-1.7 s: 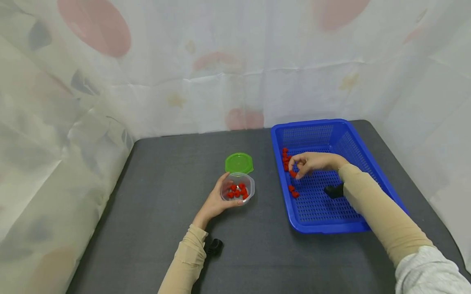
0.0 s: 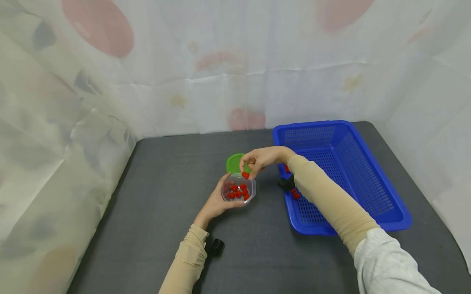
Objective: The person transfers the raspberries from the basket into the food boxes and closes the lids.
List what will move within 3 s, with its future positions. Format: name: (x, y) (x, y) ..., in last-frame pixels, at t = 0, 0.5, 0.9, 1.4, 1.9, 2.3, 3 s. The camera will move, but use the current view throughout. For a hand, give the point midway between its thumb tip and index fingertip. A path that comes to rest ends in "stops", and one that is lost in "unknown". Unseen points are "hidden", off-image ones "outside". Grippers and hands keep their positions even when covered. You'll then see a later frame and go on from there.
red raspberry: (246, 175) (241, 181) (241, 188) (240, 188) hidden hidden hidden
right hand: (240, 176) (236, 183) (235, 189) (234, 189) (234, 189) (233, 187) (246, 167)

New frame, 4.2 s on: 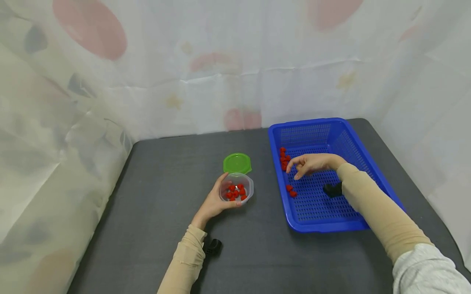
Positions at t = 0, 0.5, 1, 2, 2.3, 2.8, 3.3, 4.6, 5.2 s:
red raspberry: (289, 188) (289, 188) (289, 188) (289, 189) (290, 187) (292, 184) (290, 175) (240, 177) (236, 187)
right hand: (288, 177) (287, 184) (287, 188) (287, 189) (286, 188) (290, 185) (287, 176) (234, 177) (231, 186)

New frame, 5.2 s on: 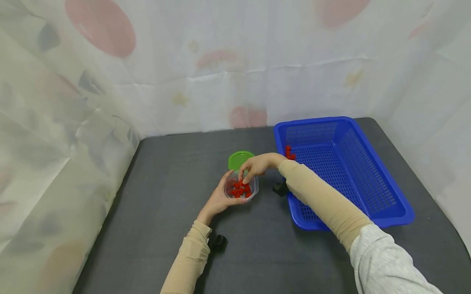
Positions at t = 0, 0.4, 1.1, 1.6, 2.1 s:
right hand: (236, 182) (237, 186) (236, 183) (250, 168) (284, 165)

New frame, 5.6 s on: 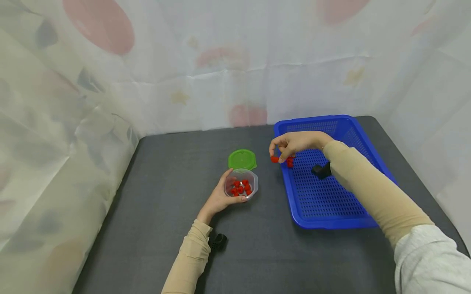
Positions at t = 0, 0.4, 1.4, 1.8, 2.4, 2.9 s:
red raspberry: (274, 159) (257, 163) (242, 179) (242, 181) hidden hidden
right hand: (271, 159) (252, 163) (237, 179) (236, 181) (232, 180) (245, 161)

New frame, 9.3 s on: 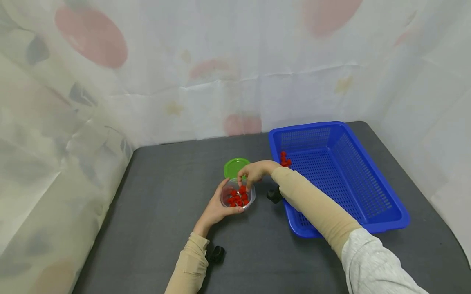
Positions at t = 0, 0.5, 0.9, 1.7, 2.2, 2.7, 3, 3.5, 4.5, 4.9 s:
red raspberry: hidden hidden hidden (287, 168) (287, 168) (287, 168) (287, 169) (286, 168) (287, 161) (285, 154)
right hand: (238, 189) (237, 190) (236, 180) (274, 153) (280, 162) (283, 169) (284, 169) (282, 169) (284, 161) (281, 154)

